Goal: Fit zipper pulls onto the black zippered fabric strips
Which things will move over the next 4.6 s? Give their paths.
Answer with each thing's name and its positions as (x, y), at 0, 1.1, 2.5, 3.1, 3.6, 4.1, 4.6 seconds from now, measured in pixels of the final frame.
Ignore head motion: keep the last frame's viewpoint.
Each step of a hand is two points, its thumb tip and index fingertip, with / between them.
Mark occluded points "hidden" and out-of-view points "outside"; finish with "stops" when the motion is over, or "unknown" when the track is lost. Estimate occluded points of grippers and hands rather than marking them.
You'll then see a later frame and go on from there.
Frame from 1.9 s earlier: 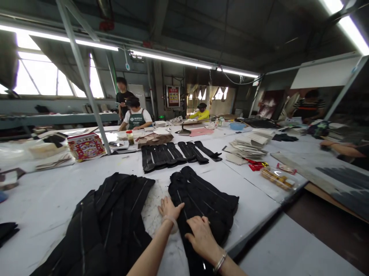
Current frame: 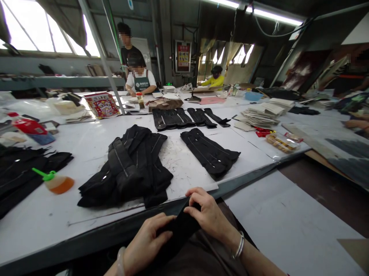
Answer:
black zippered fabric strip: (179, 228) (174, 227) (184, 216) (186, 214) (177, 209) (169, 208) (163, 206)
left hand: (171, 231)/(181, 223) (178, 214)/(181, 217) (181, 208)/(183, 209) (188, 200)/(189, 204) (183, 191)/(182, 196) (172, 187)/(170, 188) (166, 191)/(167, 190)
right hand: (187, 208)/(191, 211) (182, 206)/(182, 209) (191, 198)/(189, 202) (190, 197)/(188, 198) (184, 191)/(184, 194) (181, 188)/(180, 193) (175, 186)/(174, 192)

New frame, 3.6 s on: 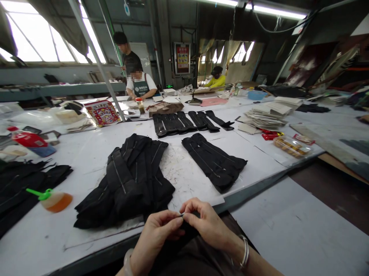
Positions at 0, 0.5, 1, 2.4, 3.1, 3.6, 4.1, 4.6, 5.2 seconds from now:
black zippered fabric strip: (179, 242) (169, 241) (162, 239) (149, 215) (190, 239) (186, 243) (186, 236) (176, 234) (181, 237)
left hand: (185, 217)/(185, 219) (172, 212)/(171, 210) (166, 216)/(168, 214) (116, 180)/(118, 183) (179, 212)/(178, 215) (177, 214)/(180, 216) (179, 218)/(180, 208) (179, 217)/(175, 217) (180, 222)/(177, 225)
right hand: (187, 215)/(186, 219) (183, 212)/(182, 217) (176, 210)/(175, 217) (157, 213)/(161, 217) (203, 243)/(204, 246) (187, 222)/(191, 237) (188, 216)/(190, 227) (187, 231)/(175, 219) (188, 214)/(183, 221)

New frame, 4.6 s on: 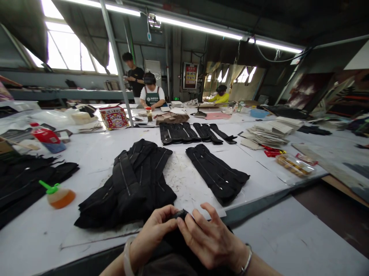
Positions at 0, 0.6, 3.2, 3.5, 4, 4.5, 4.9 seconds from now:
black zippered fabric strip: (180, 238) (185, 241) (183, 273) (180, 263) (175, 264) (181, 263) (181, 263)
left hand: (184, 220)/(179, 222) (184, 226)/(180, 230) outside (162, 275)/outside outside/(161, 272) (182, 244)/(181, 259) (184, 239)/(183, 251)
right hand: (192, 234)/(180, 222) (193, 218)/(188, 225) (192, 264)/(192, 255) (199, 246)/(198, 228) (191, 236)/(194, 239) (188, 235)/(191, 236) (184, 233)/(185, 235)

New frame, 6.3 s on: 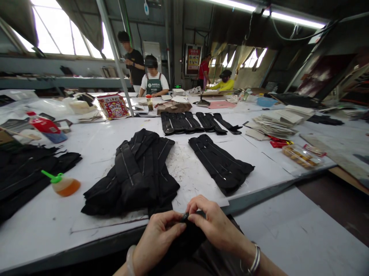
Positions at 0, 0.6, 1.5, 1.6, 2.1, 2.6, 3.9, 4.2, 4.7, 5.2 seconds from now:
black zippered fabric strip: (187, 240) (185, 243) (159, 238) (158, 238) (149, 235) (150, 238) (196, 228) (201, 235) (202, 245) (203, 246)
left hand: (186, 226)/(190, 224) (187, 227)/(179, 226) (163, 219)/(160, 222) (162, 218)/(163, 218) (157, 208)/(156, 215) (157, 212)/(161, 212) (187, 207)/(188, 209) (190, 213)/(194, 215) (192, 215)/(195, 220) (192, 224)/(196, 232)
right hand: (192, 217)/(192, 220) (182, 220)/(183, 219) (173, 213)/(175, 221) (174, 213)/(174, 222) (165, 220)/(176, 198) (169, 209)/(170, 216) (209, 236)/(208, 240) (217, 246)/(213, 249) (209, 238)/(210, 252) (202, 229)/(207, 241)

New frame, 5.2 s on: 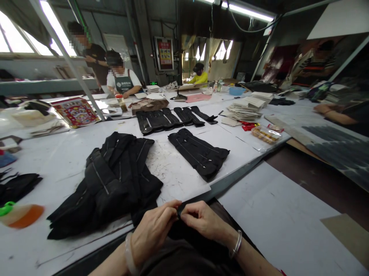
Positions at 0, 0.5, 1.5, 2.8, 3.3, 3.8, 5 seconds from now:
black zippered fabric strip: (184, 232) (187, 239) (184, 248) (174, 243) (183, 243) (184, 241) (164, 244)
left hand: (172, 216)/(176, 222) (173, 233)/(176, 239) (170, 231)/(170, 234) (172, 227)/(170, 227) (173, 226)/(173, 229) (171, 227)/(167, 231) unknown
right hand: (182, 218)/(189, 227) (177, 217)/(184, 222) (187, 234)/(183, 241) (180, 234)/(170, 226) (176, 223)/(174, 224) (170, 222)/(169, 217) (172, 244)/(176, 245)

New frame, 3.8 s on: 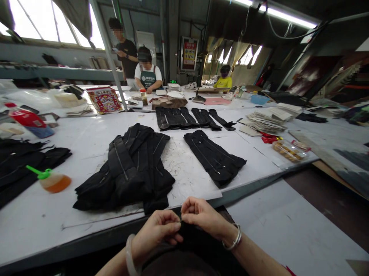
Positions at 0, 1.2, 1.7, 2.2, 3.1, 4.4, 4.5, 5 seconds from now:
black zippered fabric strip: (193, 242) (171, 239) (190, 215) (161, 194) (117, 161) stops
black zippered fabric strip: (208, 157) (208, 157) (208, 157) (207, 152) (195, 164) (182, 233) (184, 236) (185, 242)
right hand: (183, 220)/(182, 214) (179, 241)/(183, 243) (161, 236)/(168, 234) (206, 164)/(208, 158) (202, 163)/(202, 163) (191, 216)/(190, 208) (191, 214)/(192, 216) (189, 214)/(193, 219)

